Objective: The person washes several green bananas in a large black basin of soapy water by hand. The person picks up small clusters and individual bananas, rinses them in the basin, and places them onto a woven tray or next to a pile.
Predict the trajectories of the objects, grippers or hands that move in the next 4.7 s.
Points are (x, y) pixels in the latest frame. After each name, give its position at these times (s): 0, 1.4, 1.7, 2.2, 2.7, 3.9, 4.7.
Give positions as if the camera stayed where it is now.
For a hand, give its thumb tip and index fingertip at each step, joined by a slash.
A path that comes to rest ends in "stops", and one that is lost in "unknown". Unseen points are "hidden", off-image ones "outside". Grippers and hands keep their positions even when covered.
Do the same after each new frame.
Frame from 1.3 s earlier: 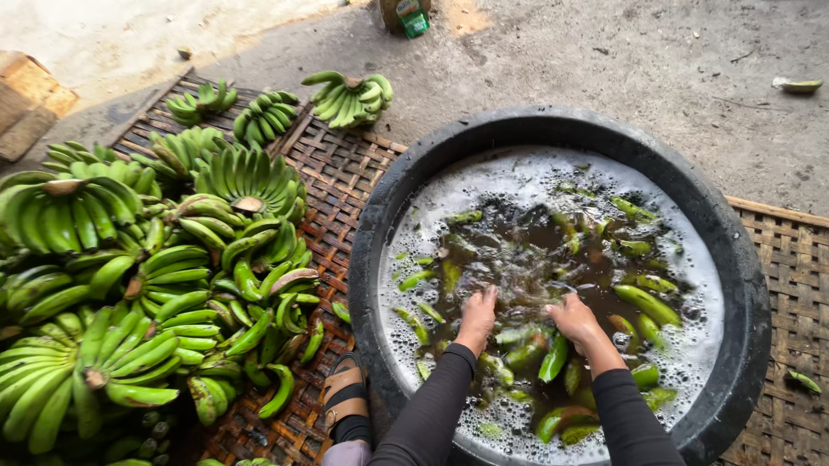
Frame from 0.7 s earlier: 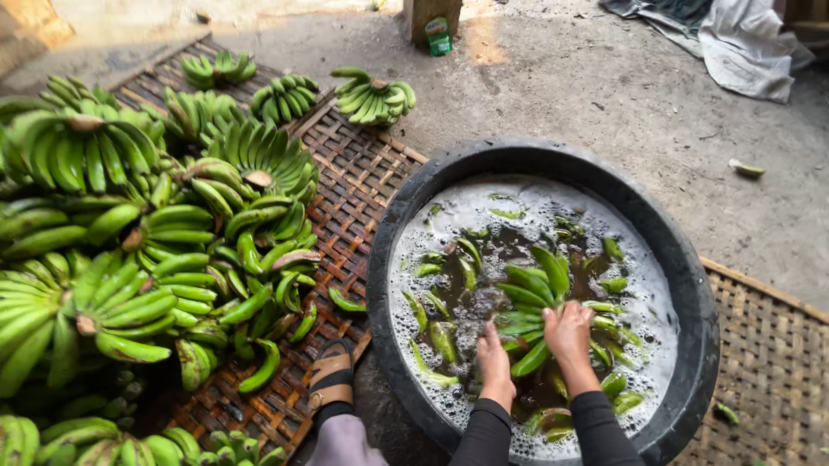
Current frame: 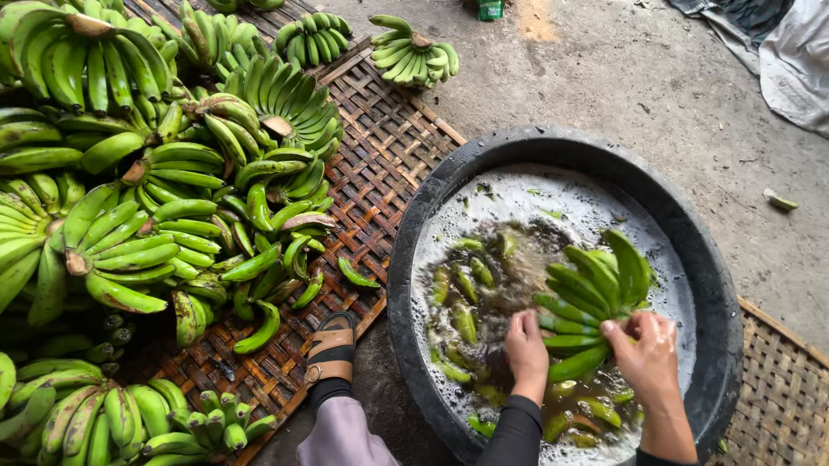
large fan-shaped green banana bunch: (589, 304) (592, 299) (524, 295) (549, 313) (262, 119) (213, 145) (213, 145)
left hand: (530, 312)/(531, 312) (548, 295)/(528, 292) (545, 285)/(516, 284) (495, 288)/(494, 285) (259, 252)/(256, 171) (528, 339)/(526, 353) (599, 323)/(584, 310)
right hand: (606, 326)/(622, 328) (598, 320)/(614, 323) (543, 348)/(545, 329) (607, 339)/(595, 317) (567, 367)/(565, 350) (577, 349)/(572, 339) (629, 298)/(621, 287)

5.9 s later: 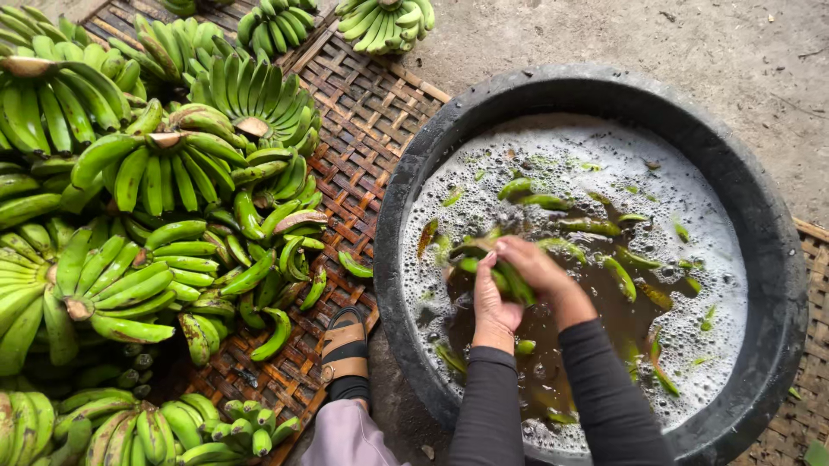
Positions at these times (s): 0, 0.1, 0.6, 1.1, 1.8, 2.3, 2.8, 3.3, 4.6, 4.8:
handful of green bananas, one brown-streaked: (499, 268) (487, 275) (518, 289) (522, 274) (503, 278) (534, 278) (525, 277) (526, 273) hidden hidden
left hand: (490, 257)/(501, 251) (488, 262)/(497, 259) (525, 269)/(527, 269) (516, 262)/(537, 250) (496, 260)/(515, 255) (502, 256)/(531, 248) (487, 256)/(516, 245) (527, 266)/(541, 258) (437, 262)/(435, 260) (454, 270)/(434, 282)
right hand: (498, 249)/(488, 248) (497, 254)/(494, 252) (556, 327)/(553, 316) (548, 279)/(542, 253) (563, 324)/(566, 303) (607, 319)/(608, 292) (578, 340)/(584, 315) (532, 281)/(548, 237) (488, 301)/(499, 251) (514, 296)/(511, 272)

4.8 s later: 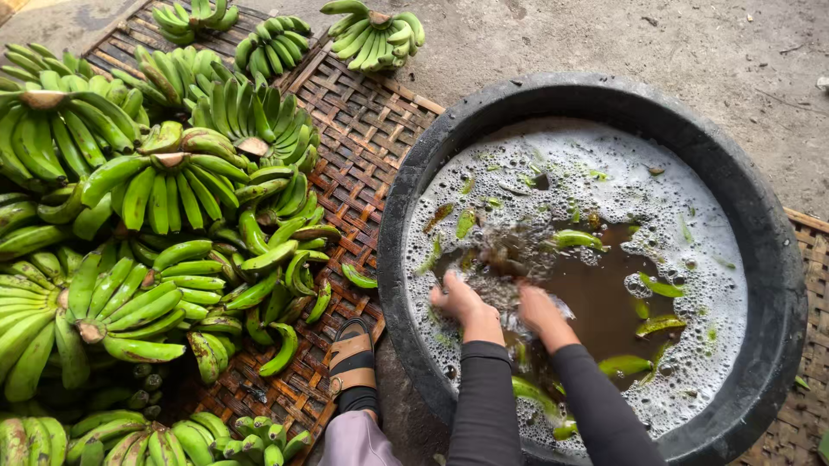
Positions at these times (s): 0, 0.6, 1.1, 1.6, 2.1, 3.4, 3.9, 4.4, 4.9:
handful of short green bananas: hidden (529, 297) (543, 262) (537, 271) (540, 243) hidden hidden hidden hidden
few loose green bananas: hidden hidden hidden hidden hidden hidden (638, 253) (546, 279) (535, 266)
left hand: (454, 271)/(436, 284) (496, 276)/(532, 274) (544, 256)/(548, 248) (546, 268)/(544, 270) (554, 255)/(552, 246) (488, 285)/(448, 281) (506, 274)/(496, 290) (525, 276)/(557, 273) (560, 260)/(556, 259)
right hand: (518, 294)/(513, 270) (516, 279)/(528, 266) (562, 255)/(583, 230) (579, 429)/(589, 372) (614, 313)/(625, 288) (546, 321)/(549, 312) (634, 268)/(642, 253) (557, 300)/(556, 272) (564, 257)/(556, 248)

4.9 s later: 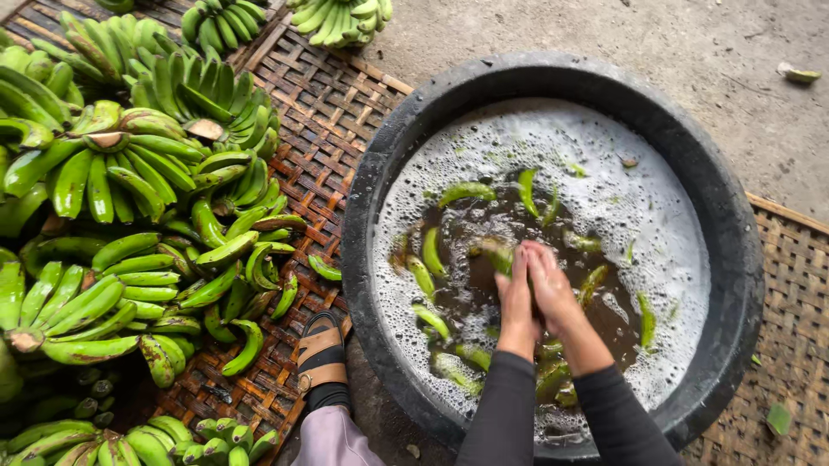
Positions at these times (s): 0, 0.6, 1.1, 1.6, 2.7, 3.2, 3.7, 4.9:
few loose green bananas: (500, 256) (428, 225) (211, 284) (211, 284) (211, 284) (211, 284) hidden hidden
handful of loose green bananas: hidden hidden hidden (529, 303) (577, 251) (361, 195) hidden hidden
left hand: (521, 252)/(520, 250) (431, 219)/(456, 228) (455, 249)/(433, 248) (512, 285)/(505, 294) (547, 238)/(566, 235) (304, 225)/(335, 198) (406, 220)/(400, 216) (518, 273)/(505, 269)
right hand: (527, 248)/(519, 239) (450, 233)/(448, 204) (543, 294)/(558, 275) (543, 297)/(551, 289) (603, 252)/(596, 245) (365, 205)/(382, 163) (505, 256)/(520, 217) (511, 293)/(514, 271)

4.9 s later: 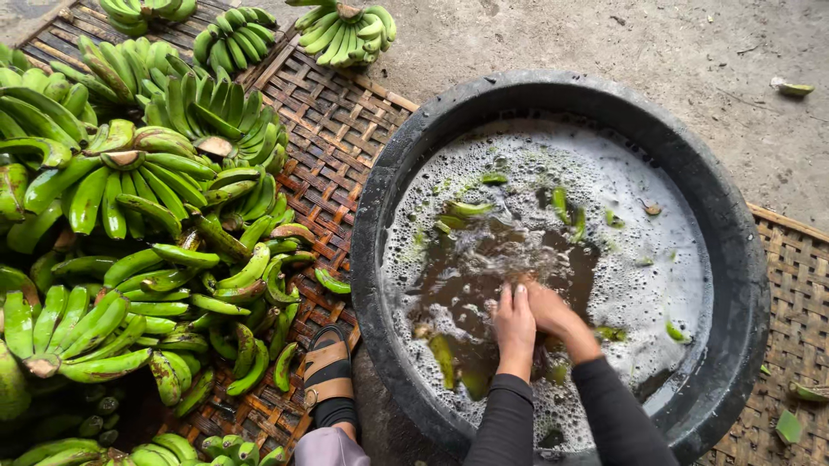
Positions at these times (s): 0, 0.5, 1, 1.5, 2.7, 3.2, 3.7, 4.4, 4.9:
small dark-green banana cluster: hidden (540, 306) (561, 303) (590, 308) (531, 288) (435, 247) (143, 195) (152, 259) (152, 259)
left hand: (521, 287)/(507, 282) (502, 291)/(510, 300) (512, 288)/(532, 286) (556, 283)/(539, 268) (496, 262)/(545, 255) (401, 256)/(416, 225) (102, 178)/(132, 151) (552, 331)/(547, 321) (554, 341)/(555, 327)
right hand: (513, 306)/(516, 284) (544, 267)/(558, 249) (582, 296)/(598, 249) (603, 294)/(603, 266) (559, 284)/(544, 265) (464, 287)/(462, 260) (476, 337)/(467, 311) (552, 309)/(560, 282) (580, 316)/(580, 316)

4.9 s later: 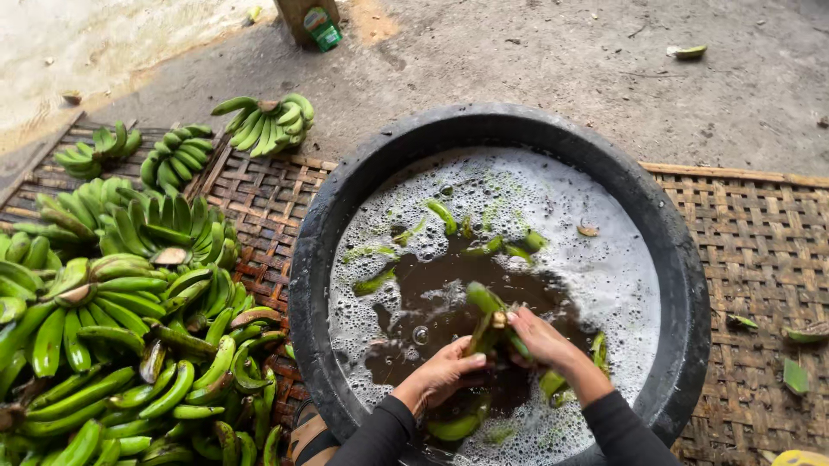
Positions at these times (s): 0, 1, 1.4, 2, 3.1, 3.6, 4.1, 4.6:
small green banana cluster with cut stem: (490, 326) (458, 324) (450, 324) (448, 330) (440, 331) (440, 332) (430, 326) (424, 327)
left hand: (482, 361)/(488, 344) (481, 357)/(479, 340) (470, 350)/(470, 336) (462, 348)/(465, 335) (440, 358)/(467, 332) (434, 352)/(459, 325) (425, 345)/(448, 319) (422, 345)/(443, 313)
right hand: (505, 326)/(512, 325) (486, 253)/(474, 244) (499, 313)/(502, 300) (494, 268)/(504, 265) (466, 331)/(474, 284) (481, 334)/(478, 317) (447, 372)/(457, 333) (520, 367)/(513, 348)

